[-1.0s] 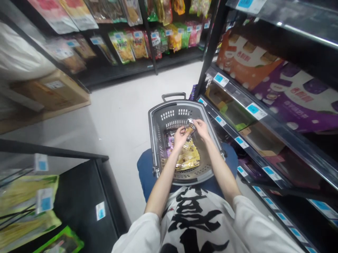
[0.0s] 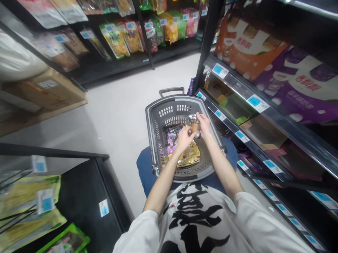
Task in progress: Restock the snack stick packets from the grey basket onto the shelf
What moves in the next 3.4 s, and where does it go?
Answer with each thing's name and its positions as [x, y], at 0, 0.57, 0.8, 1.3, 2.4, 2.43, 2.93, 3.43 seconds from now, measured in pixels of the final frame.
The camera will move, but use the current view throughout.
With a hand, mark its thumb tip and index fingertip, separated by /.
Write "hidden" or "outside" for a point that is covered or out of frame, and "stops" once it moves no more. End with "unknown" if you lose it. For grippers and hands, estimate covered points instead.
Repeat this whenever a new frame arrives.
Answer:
black and tan snack packet: [194, 125] [195, 126] [196, 123] [199, 122] [189, 115] [189, 115] [190, 115] [188, 117]
left hand: [196, 133]/[193, 133] [197, 133]/[193, 131] [196, 132]/[192, 127] [193, 134]/[196, 131] [192, 124]/[188, 124] [192, 124]/[188, 124] [190, 125]/[184, 122] [189, 123]/[187, 119]
right hand: [197, 112]/[198, 119] [198, 114]/[200, 120] [200, 111]/[199, 116] [208, 108]/[201, 114] [190, 120]/[196, 118] stops

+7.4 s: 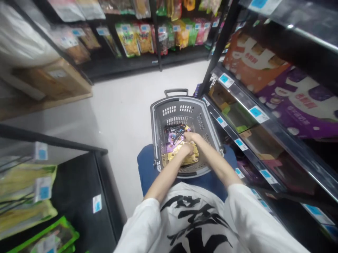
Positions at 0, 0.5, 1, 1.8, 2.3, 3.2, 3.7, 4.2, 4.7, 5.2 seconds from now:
purple snack stick packet: hidden hidden hidden [186, 123] [185, 120] [185, 125] [187, 125] [185, 127] [181, 123] [215, 129]

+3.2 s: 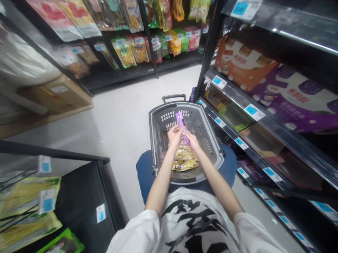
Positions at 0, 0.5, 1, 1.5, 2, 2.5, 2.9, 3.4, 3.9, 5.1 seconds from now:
purple snack stick packet: [183, 128] [185, 127] [183, 129] [178, 126] [213, 129] [259, 181] [245, 177] [253, 173] hidden hidden
left hand: [186, 126]/[181, 126] [185, 125]/[184, 125] [183, 124]/[185, 125] [184, 125]/[182, 124] [181, 122]/[187, 126] [191, 131]/[194, 131] [190, 131]/[193, 130] [191, 132]/[193, 132] [193, 134]/[194, 133] [177, 127]/[177, 126]
right hand: [184, 131]/[182, 135] [186, 130]/[183, 134] [185, 132]/[184, 132] [183, 135]/[185, 132] [220, 142]/[221, 137] [263, 181]/[259, 179] [246, 179]/[242, 179] [257, 169]/[255, 170] [247, 165]/[250, 166] unknown

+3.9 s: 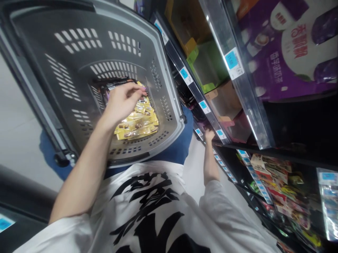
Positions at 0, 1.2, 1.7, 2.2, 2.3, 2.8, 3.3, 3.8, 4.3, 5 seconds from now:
yellow snack stick packet: hidden hidden hidden [109, 79] [100, 66] [143, 74] [141, 76] [139, 75] [133, 71] [122, 71]
left hand: [143, 91]/[146, 90] [103, 72]/[103, 69] [108, 73]/[109, 73] [91, 73]/[80, 63] [87, 70]/[67, 61] [141, 93]/[138, 85] [143, 99]/[138, 89] [136, 93]/[132, 86] [131, 84]/[135, 84] [115, 71]/[131, 85]

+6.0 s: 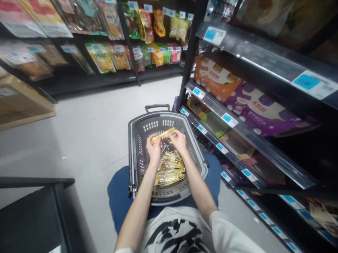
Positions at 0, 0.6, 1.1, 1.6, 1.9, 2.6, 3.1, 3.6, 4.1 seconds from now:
yellow snack stick packet: [164, 135] [168, 124] hidden hidden hidden hidden hidden hidden hidden
black and blue snack stick packet: hidden hidden hidden hidden hidden [165, 144] [166, 145] [176, 138] [169, 130]
left hand: [160, 136]/[156, 135] [160, 137]/[155, 135] [167, 141]/[166, 138] [166, 141]/[166, 138] [151, 139]/[151, 138] [144, 139]/[145, 139] [163, 141]/[161, 137] [177, 147]/[172, 144] [171, 140]/[167, 142]
right hand: [168, 135]/[170, 135] [173, 124]/[169, 121] [192, 107]/[194, 104] [193, 111]/[194, 109] [177, 116]/[178, 117] [163, 156]/[164, 151] [170, 146]/[171, 145] [177, 130]/[178, 128] [170, 136]/[170, 133]

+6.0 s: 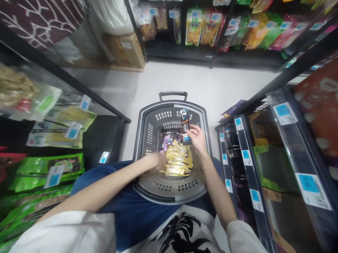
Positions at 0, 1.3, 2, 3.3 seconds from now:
black and blue snack stick packet: [185, 126] [179, 124] [187, 123] [188, 117]
right hand: [186, 130]/[190, 126] [182, 128]/[183, 126] [186, 127]/[192, 125] [184, 124]/[186, 132]

